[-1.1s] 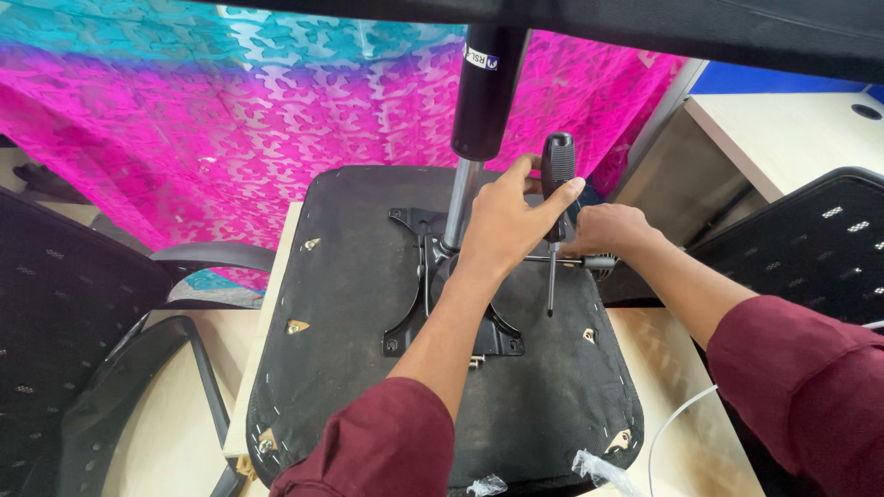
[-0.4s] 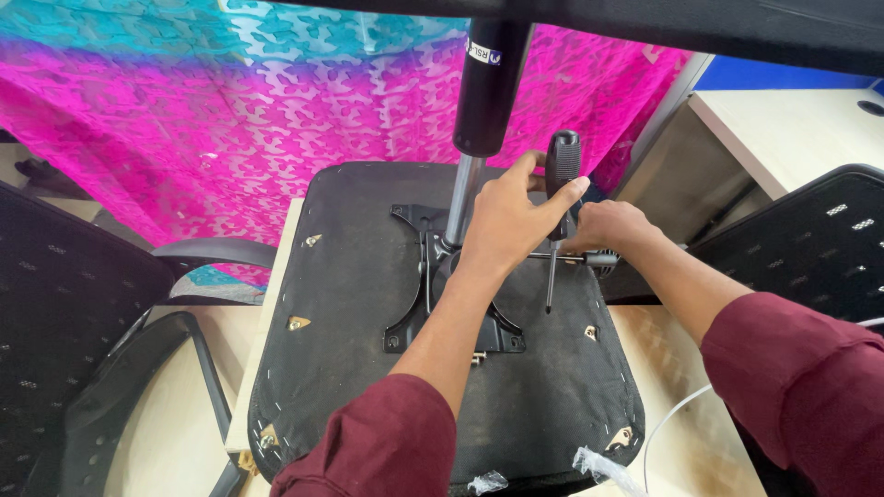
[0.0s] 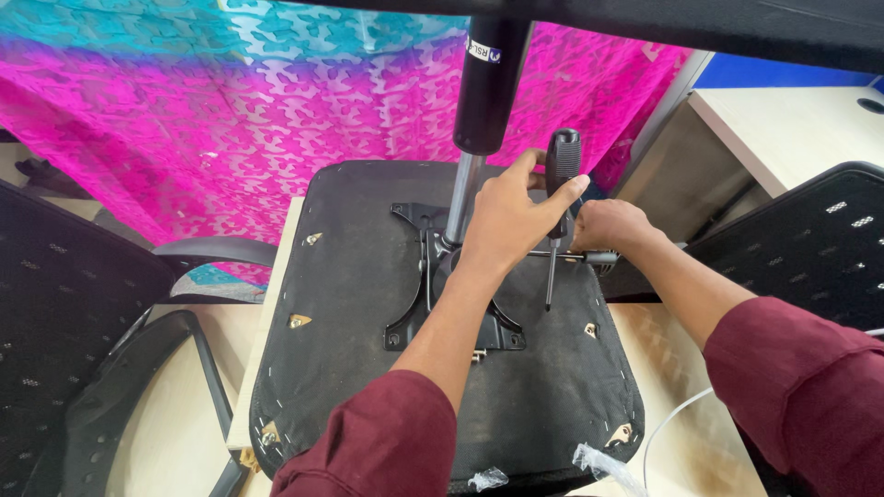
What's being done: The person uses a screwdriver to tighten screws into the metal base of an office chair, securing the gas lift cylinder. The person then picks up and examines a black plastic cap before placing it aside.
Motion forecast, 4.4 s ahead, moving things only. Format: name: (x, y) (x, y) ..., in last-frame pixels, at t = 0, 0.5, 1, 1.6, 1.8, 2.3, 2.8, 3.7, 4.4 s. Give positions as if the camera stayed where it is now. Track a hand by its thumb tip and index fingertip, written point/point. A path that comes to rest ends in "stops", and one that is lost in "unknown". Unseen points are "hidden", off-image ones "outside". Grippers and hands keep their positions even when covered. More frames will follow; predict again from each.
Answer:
black-handled screwdriver: (559, 210) (558, 213) (552, 216) (540, 212) (457, 253) (339, 305) (297, 359) (240, 383) (229, 369)
small metal screw: hidden (584, 255) (482, 361) hidden hidden hidden hidden hidden hidden
left hand: (587, 181)/(554, 160) (580, 175)/(551, 167) (581, 174)/(560, 176) (558, 197)/(522, 141) (486, 248)/(448, 181) (361, 334)/(292, 257) (286, 434)/(268, 430) (290, 435)/(269, 428) (253, 404)/(249, 374)
right hand: (577, 253)/(588, 243) (570, 246)/(576, 240) (484, 374)/(490, 363) (541, 342)/(533, 360) (568, 266)/(539, 261) (310, 306)/(312, 229) (270, 356)/(275, 293) (173, 422)/(157, 354) (181, 404)/(147, 321)

